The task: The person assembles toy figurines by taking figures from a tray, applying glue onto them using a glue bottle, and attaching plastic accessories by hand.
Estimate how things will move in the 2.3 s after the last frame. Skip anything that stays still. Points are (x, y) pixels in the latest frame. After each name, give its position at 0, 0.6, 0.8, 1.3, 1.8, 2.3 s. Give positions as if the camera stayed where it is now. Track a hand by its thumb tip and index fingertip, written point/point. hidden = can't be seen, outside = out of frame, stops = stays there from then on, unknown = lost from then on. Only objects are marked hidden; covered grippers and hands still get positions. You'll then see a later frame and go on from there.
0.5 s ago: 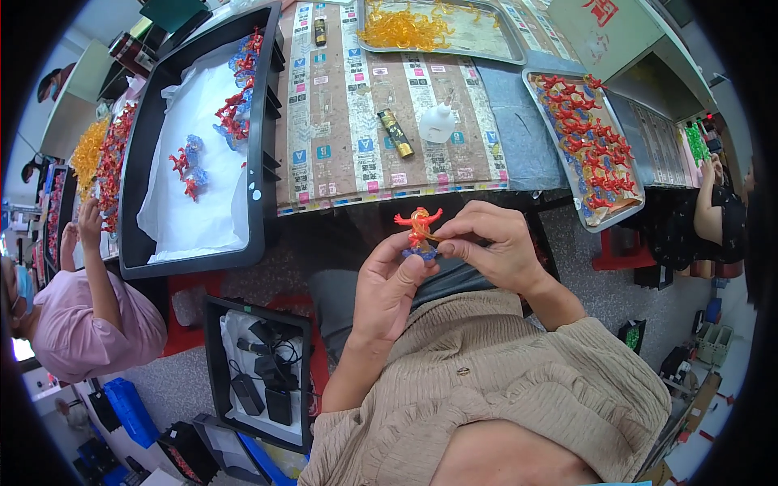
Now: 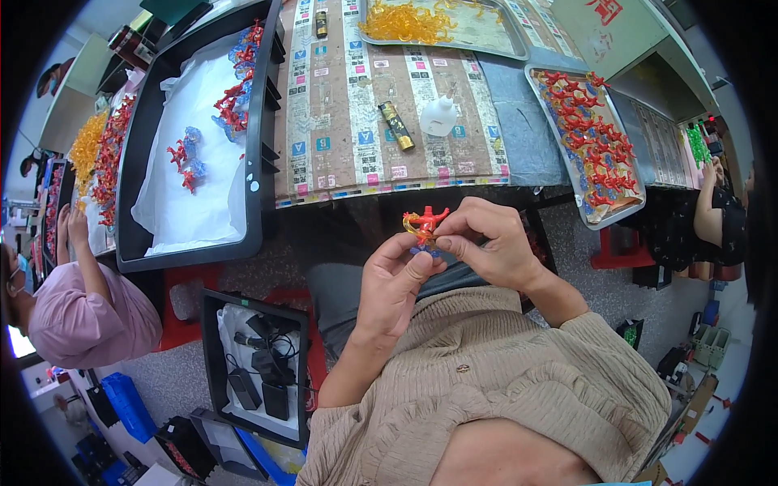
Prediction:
red toy figurine with blue base: (425, 231) (430, 237) (434, 238) (430, 232) (428, 220) (432, 211)
left hand: (425, 256)/(426, 234) (437, 266)/(436, 239) (440, 267)/(433, 235) (440, 257)/(434, 238) (433, 240)/(424, 227) (435, 233)/(429, 214)
right hand: (443, 243)/(443, 233) (451, 250)/(451, 242) (453, 250)/(453, 243) (441, 255)/(446, 248) (431, 230)/(438, 223) (444, 219)/(447, 219)

